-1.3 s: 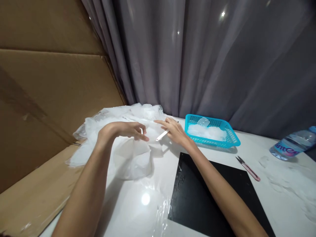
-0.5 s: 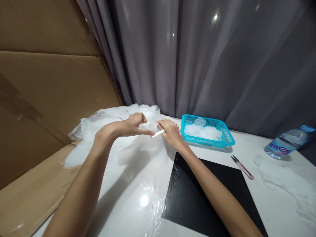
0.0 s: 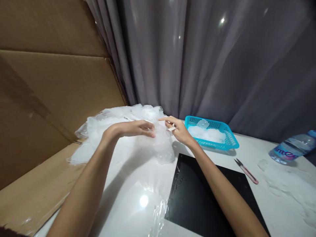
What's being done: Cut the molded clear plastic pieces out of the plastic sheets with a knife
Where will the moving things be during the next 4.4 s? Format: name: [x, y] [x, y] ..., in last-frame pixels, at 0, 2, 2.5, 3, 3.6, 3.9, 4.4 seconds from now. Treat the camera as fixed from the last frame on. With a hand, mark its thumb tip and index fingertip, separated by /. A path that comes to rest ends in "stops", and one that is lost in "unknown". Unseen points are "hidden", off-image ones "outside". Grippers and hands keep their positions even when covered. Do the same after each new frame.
white craft knife: [171, 129] [173, 131] [246, 153] [250, 158] [255, 160] [237, 170] [231, 165]
clear molded plastic sheet: [148, 146] [130, 140] [180, 161] [208, 177] [229, 189] [219, 191] [215, 192]
right hand: [165, 122]/[158, 121] [172, 133]/[170, 130] [230, 144]/[204, 148] [234, 152]/[229, 161] [246, 154]/[239, 146] [230, 172]/[222, 162] [224, 175]/[222, 166]

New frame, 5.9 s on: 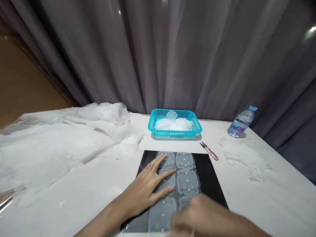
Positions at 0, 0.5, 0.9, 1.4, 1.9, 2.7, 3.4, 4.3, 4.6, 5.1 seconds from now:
white craft knife: [189, 188] [196, 164] [189, 171] [188, 173] [187, 175] [189, 181] [194, 164] [198, 177] [187, 185] [190, 188]
clear molded plastic sheet: [175, 191] [178, 194] [178, 194] [178, 194] [178, 194] [178, 194] [177, 194] [178, 196] [178, 196] [178, 199]
small clear molded plastic piece: hidden hidden hidden hidden hidden hidden [172, 151] [169, 164] [165, 166] [163, 179]
left hand: [170, 189]/[176, 170] [170, 178]/[170, 165] [168, 178]/[171, 161] [171, 179]/[172, 161] [171, 179]/[173, 162] [171, 179]/[173, 161] [169, 178]/[169, 148] [170, 162]/[168, 163] [170, 166]/[159, 165] [174, 172]/[171, 175]
right hand: [171, 209]/[181, 220] [179, 163]/[180, 166] [173, 172]/[172, 174] [174, 173]/[172, 174] [173, 173]/[171, 174] [175, 177]/[173, 176] [182, 149]/[177, 141] [186, 155]/[179, 153] [177, 169]/[174, 166] [178, 179]/[174, 176]

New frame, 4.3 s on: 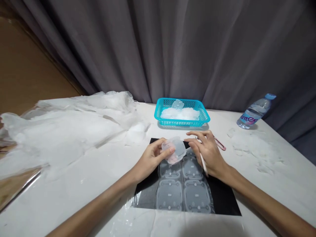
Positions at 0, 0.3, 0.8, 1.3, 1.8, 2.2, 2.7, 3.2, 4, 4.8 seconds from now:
white craft knife: [203, 163] [192, 171] [195, 174] [197, 172] [194, 178] [196, 172] [199, 166] [199, 165] [193, 159] [194, 167]
small clear molded plastic piece: [174, 150] [170, 152] [168, 164] [172, 160] [169, 159] [169, 159] [172, 159] [171, 154] [171, 159] [172, 164]
left hand: [175, 148]/[173, 149] [175, 152]/[164, 151] [179, 158]/[175, 160] [176, 148]/[173, 153] [179, 161]/[174, 155] [179, 158]/[175, 155] [179, 158]/[172, 151] [180, 157]/[173, 148] [181, 167]/[177, 158] [180, 158]/[170, 157]
right hand: [191, 143]/[184, 141] [182, 156]/[179, 153] [182, 164]/[179, 162] [190, 151]/[188, 155] [184, 171]/[183, 162] [180, 165]/[180, 161] [187, 162]/[188, 163] [182, 158]/[185, 160] [192, 148]/[194, 151] [184, 157]/[182, 157]

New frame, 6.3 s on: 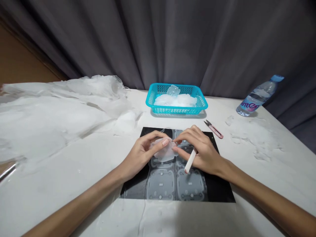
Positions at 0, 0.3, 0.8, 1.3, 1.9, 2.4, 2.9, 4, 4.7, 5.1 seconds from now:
white craft knife: [191, 161] [191, 167] [190, 170] [196, 158] [192, 160] [204, 164] [190, 170] [196, 148] [190, 173] [188, 172]
small clear molded plastic piece: [165, 149] [170, 145] [170, 147] [170, 151] [171, 154] [175, 152] [173, 150] [171, 160] [173, 154] [172, 154]
left hand: [169, 140]/[171, 143] [170, 147]/[170, 147] [170, 149]/[169, 149] [168, 148]/[166, 145] [168, 151]/[163, 149] [163, 152]/[165, 150] [164, 152]/[167, 148] [172, 151]/[171, 151] [169, 158]/[171, 155] [171, 157]/[172, 155]
right hand: [176, 147]/[175, 144] [181, 145]/[177, 144] [179, 148]/[174, 145] [180, 148]/[177, 149] [176, 151]/[175, 150] [185, 149]/[185, 148] [182, 151]/[177, 148] [191, 132]/[188, 133] [181, 155]/[176, 152] [180, 155]/[180, 154]

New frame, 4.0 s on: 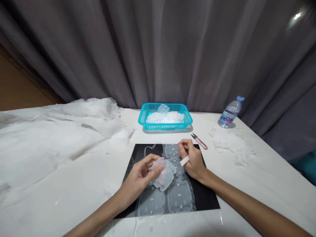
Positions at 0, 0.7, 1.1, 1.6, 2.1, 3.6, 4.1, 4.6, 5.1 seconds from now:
white craft knife: [185, 161] [179, 185] [178, 184] [178, 162] [193, 150] [195, 159] [196, 161] [197, 162] [195, 164]
small clear molded plastic piece: [162, 174] [164, 168] [163, 168] [148, 116] hidden hidden hidden hidden hidden
left hand: [163, 165]/[163, 165] [161, 172]/[163, 169] [163, 171]/[163, 169] [151, 115]/[150, 119] [177, 167]/[174, 152] stops
right hand: [179, 147]/[178, 148] [171, 168]/[167, 166] [170, 168]/[170, 168] [176, 147]/[175, 149] [196, 137]/[179, 143] [179, 160]/[179, 160] [182, 161]/[180, 161] stops

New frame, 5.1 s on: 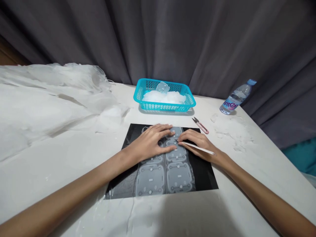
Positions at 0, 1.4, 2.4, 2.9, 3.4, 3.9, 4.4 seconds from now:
white craft knife: [197, 147] [208, 128] [195, 150] [199, 150] [192, 151] [198, 152] [198, 154]
small clear molded plastic piece: hidden [171, 131] [163, 142] [148, 123] [167, 136] [175, 135] [174, 137]
left hand: [176, 149]/[174, 134] [174, 139]/[171, 126] [172, 136]/[171, 137] [155, 112]/[151, 117] [171, 131]/[163, 127] [172, 136]/[172, 136] [171, 140]/[175, 137]
right hand: [182, 145]/[178, 145] [186, 126]/[179, 125] [178, 138]/[173, 137] [183, 133]/[183, 137] [176, 140]/[176, 136] [183, 136]/[177, 134] [184, 137]/[178, 136]

